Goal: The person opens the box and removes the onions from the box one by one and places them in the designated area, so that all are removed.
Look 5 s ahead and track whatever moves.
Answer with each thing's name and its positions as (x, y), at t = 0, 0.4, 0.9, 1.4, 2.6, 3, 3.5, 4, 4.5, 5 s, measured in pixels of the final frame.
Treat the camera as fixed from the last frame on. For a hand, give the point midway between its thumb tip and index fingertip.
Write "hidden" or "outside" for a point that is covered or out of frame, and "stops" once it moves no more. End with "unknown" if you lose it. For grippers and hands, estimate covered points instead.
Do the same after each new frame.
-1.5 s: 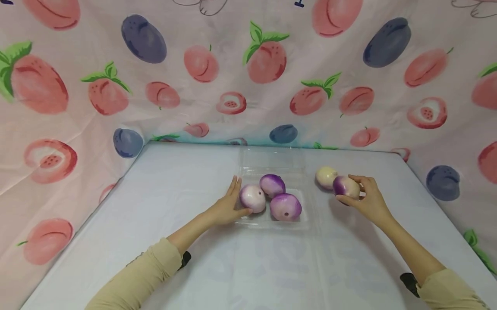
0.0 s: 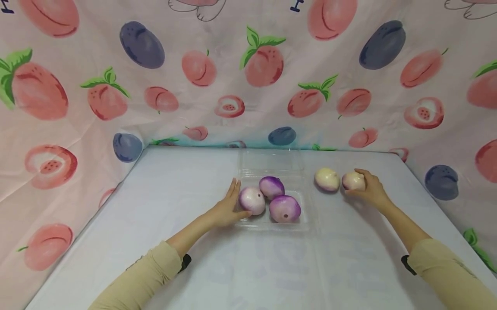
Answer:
right hand: (352, 180) (352, 177) (350, 177) (348, 173) (347, 165) (335, 164) (321, 172) (305, 181) (295, 186) (288, 194)

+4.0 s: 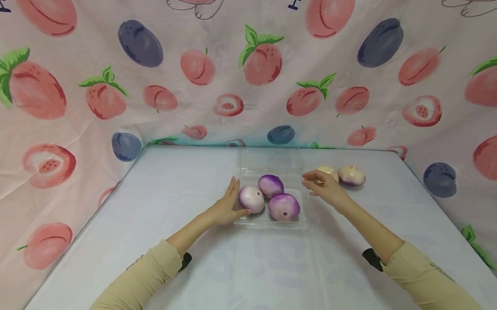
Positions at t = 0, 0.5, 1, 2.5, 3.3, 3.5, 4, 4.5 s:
large purple onion: (284, 208) (284, 208) (284, 208) (284, 205) (290, 195) (295, 192) (309, 188) (321, 185)
right hand: (304, 179) (294, 184) (287, 192) (287, 200) (294, 195) (299, 193) (313, 189) (322, 185)

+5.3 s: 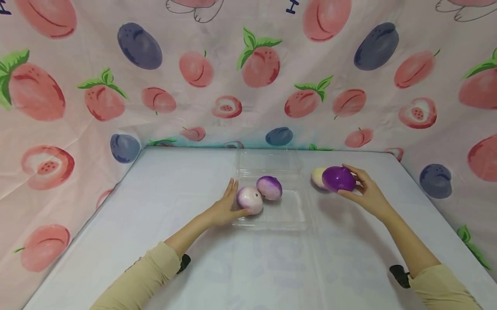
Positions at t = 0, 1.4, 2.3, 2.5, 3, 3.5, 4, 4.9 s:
large purple onion: (339, 179) (378, 177) stops
right hand: (341, 177) (380, 172) (380, 176) (379, 176) (378, 176) (381, 172) (378, 161) (335, 164)

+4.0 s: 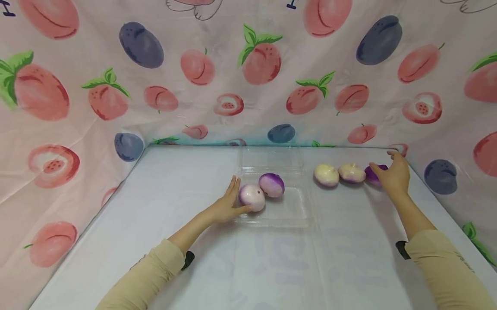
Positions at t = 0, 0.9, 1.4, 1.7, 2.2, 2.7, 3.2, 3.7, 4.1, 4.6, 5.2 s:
purple and pink onion: (272, 185) (272, 185) (272, 185) (272, 185) (272, 185) (272, 185) (272, 185) (271, 186) (273, 184) (281, 182) (294, 184)
right hand: (382, 158) (337, 161) (315, 163) (301, 166) (286, 172) (282, 174) (279, 178) (277, 181) (278, 180) (285, 178) (299, 182)

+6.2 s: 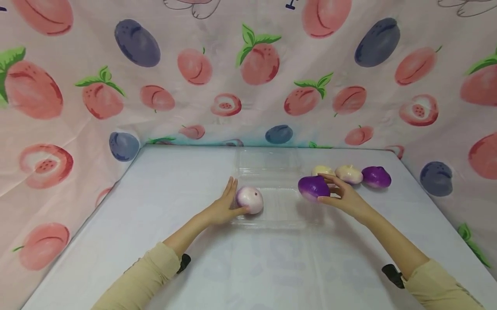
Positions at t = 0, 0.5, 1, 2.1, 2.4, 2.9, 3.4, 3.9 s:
purple and pink onion: (314, 189) (323, 189) (331, 193) (331, 199) stops
right hand: (320, 186) (329, 191) (334, 191) (332, 199) (331, 198) (330, 194) (323, 184) (309, 189)

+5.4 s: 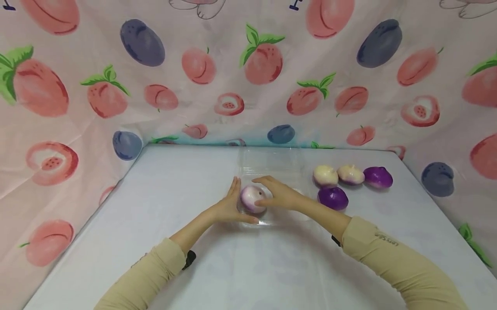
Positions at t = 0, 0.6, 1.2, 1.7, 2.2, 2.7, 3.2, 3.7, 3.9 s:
white and lilac onion: (253, 199) (252, 198) (252, 197) (253, 195) (257, 197) (263, 195) (276, 191) (286, 186) (293, 186)
right hand: (255, 191) (251, 194) (247, 196) (250, 193) (253, 195) (258, 194) (272, 189) (288, 184) (297, 184)

